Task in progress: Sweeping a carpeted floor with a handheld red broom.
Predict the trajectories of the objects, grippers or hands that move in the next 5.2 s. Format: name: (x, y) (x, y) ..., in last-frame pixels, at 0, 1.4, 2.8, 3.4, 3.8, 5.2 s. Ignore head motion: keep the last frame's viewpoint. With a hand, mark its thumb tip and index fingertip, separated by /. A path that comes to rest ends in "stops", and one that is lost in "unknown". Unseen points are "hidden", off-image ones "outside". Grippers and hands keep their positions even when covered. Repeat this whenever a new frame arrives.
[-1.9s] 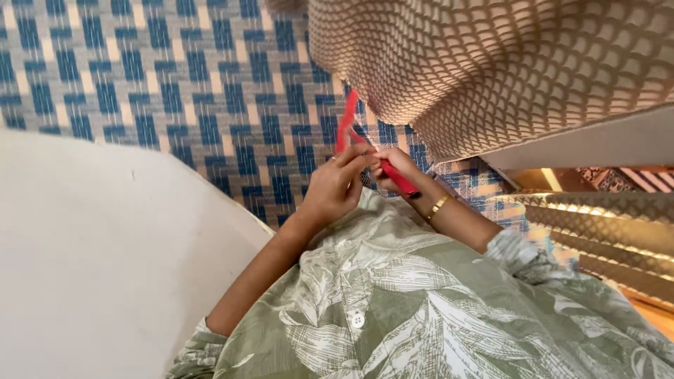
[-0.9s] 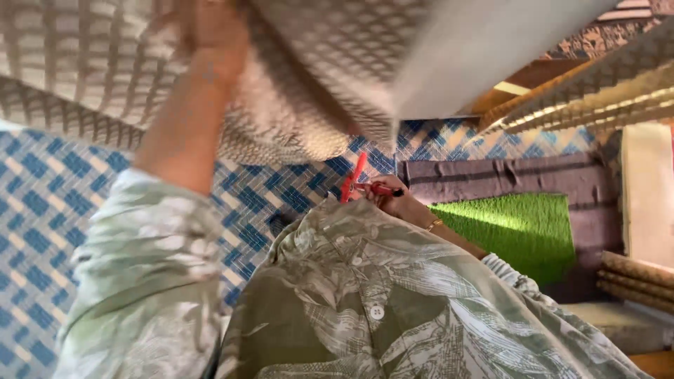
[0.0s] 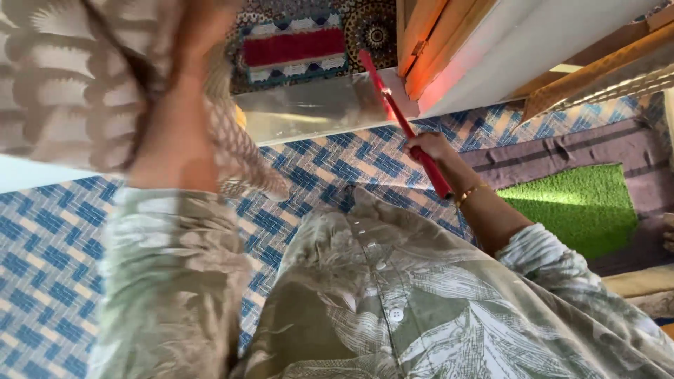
red broom: (401, 120) (271, 167) (355, 182) (312, 211) (301, 179) (308, 245)
beige scale-patterned curtain: (116, 89) (29, 141) (271, 97) (359, 117) stops
left hand: (277, 27)/outside (49, 79)/outside (273, 160)/(281, 140) (285, 237)/(277, 226) (248, 243)/(250, 237) (298, 270)/(300, 268)
right hand: (405, 144)/(406, 143) (276, 177)/(288, 191) (370, 222)/(370, 210) (320, 228)/(322, 231) (302, 207)/(303, 205) (334, 257)/(328, 260)

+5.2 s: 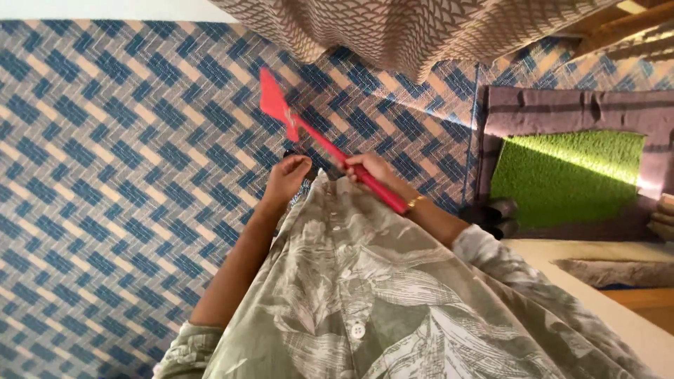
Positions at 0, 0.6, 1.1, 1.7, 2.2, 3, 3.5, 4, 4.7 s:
red broom: (322, 141) (397, 140) (352, 137) (250, 136) (249, 91) (258, 192) (307, 178) (380, 233) (359, 225)
left hand: (308, 162)/(311, 161) (312, 173)/(314, 171) (297, 165)/(300, 165) (223, 175)/(229, 176) (204, 164)/(211, 165) (267, 121)/(232, 135) (348, 140)/(336, 144) (399, 147)/(395, 159) (389, 151)/(387, 164)
right hand: (347, 159)/(340, 162) (389, 157)/(389, 158) (374, 149)/(374, 157) (261, 137)/(263, 143) (255, 97)/(260, 102) (272, 149)/(278, 150) (316, 153)/(320, 149) (378, 208)/(386, 205) (363, 193)/(372, 191)

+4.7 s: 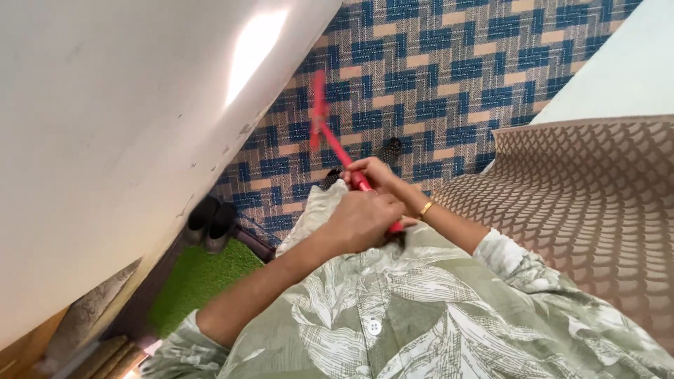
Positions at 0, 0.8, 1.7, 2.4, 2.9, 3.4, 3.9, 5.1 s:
red broom: (337, 148) (493, 72) (540, 61) outside outside outside outside (615, 38)
left hand: (405, 230)/(390, 219) (507, 159)/(493, 147) (567, 133)/(549, 124) outside outside outside outside (671, 4)/(650, 5)
right hand: (349, 166)/(347, 175) (449, 105)/(448, 107) (486, 93)/(484, 94) (459, 19)/(456, 24) outside outside (519, 27)/(510, 24) (544, 70)/(540, 64)

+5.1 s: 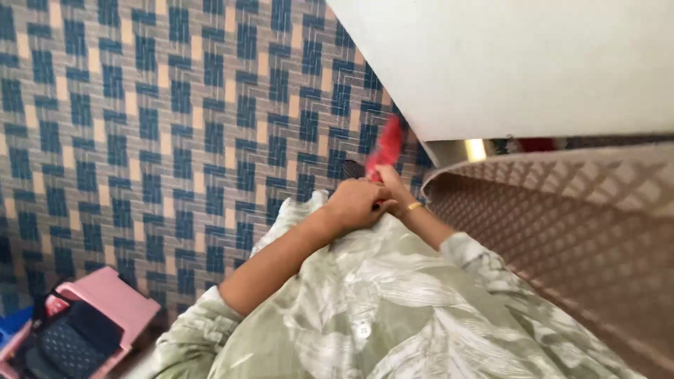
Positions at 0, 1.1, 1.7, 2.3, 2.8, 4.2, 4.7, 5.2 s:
red broom: (381, 158) (332, 195) (371, 166) (381, 214) (351, 140) (276, 269) (246, 255) (217, 231)
left hand: (395, 210)/(385, 208) (456, 253)/(451, 241) (455, 245)/(453, 231) (460, 187)/(447, 180) (467, 171)/(448, 172) (336, 261)/(325, 253) (297, 275)/(300, 278) (249, 222)/(253, 226)
right hand: (376, 167)/(372, 177) (368, 185)/(370, 190) (384, 167)/(389, 171) (402, 190)/(394, 194) (364, 144)/(367, 145) (297, 232)/(304, 236) (266, 231)/(273, 237) (247, 216)/(254, 219)

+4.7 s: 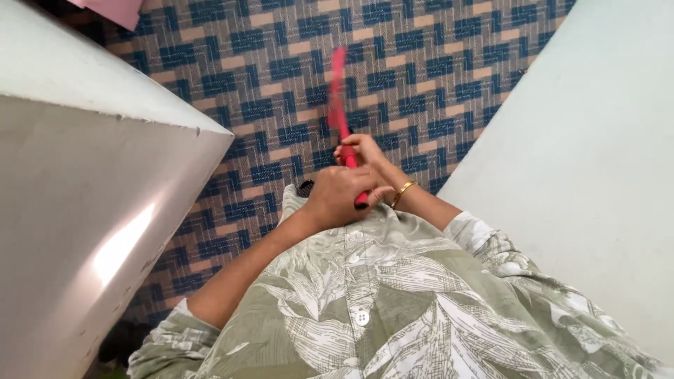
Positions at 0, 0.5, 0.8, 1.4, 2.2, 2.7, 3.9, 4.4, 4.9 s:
red broom: (342, 126) (343, 88) (406, 62) (327, 46) outside outside outside outside outside
left hand: (385, 189)/(371, 192) (401, 124)/(392, 128) (429, 96)/(416, 100) (399, 83)/(390, 76) (331, 31)/(322, 33) outside outside outside outside
right hand: (345, 137)/(341, 145) (342, 111)/(342, 120) (383, 91)/(379, 95) (330, 75)/(328, 83) (262, 18)/(259, 30) (325, 13)/(325, 19) outside outside outside

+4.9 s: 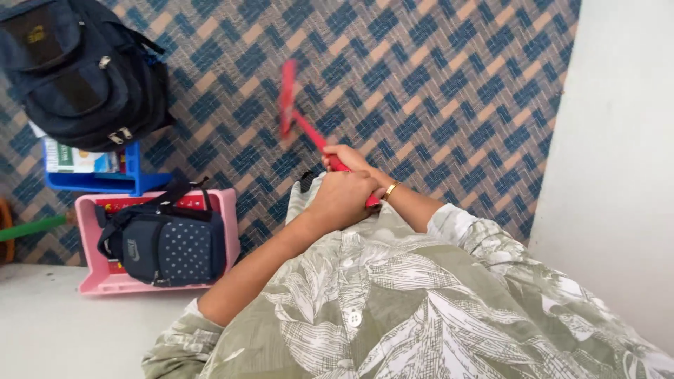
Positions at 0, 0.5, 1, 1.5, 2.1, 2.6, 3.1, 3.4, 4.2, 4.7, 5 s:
red broom: (312, 134) (340, 131) (291, 100) (383, 40) outside outside outside outside outside outside outside
left hand: (381, 196)/(368, 196) (362, 185)/(356, 183) (365, 149)/(353, 147) (409, 65)/(398, 70) (348, 16)/(338, 12) outside outside outside outside outside outside
right hand: (322, 148)/(325, 157) (345, 145)/(347, 149) (305, 121)/(304, 130) (371, 71)/(367, 76) (295, 17)/(295, 25) (327, 4)/(323, 9) outside outside outside outside outside

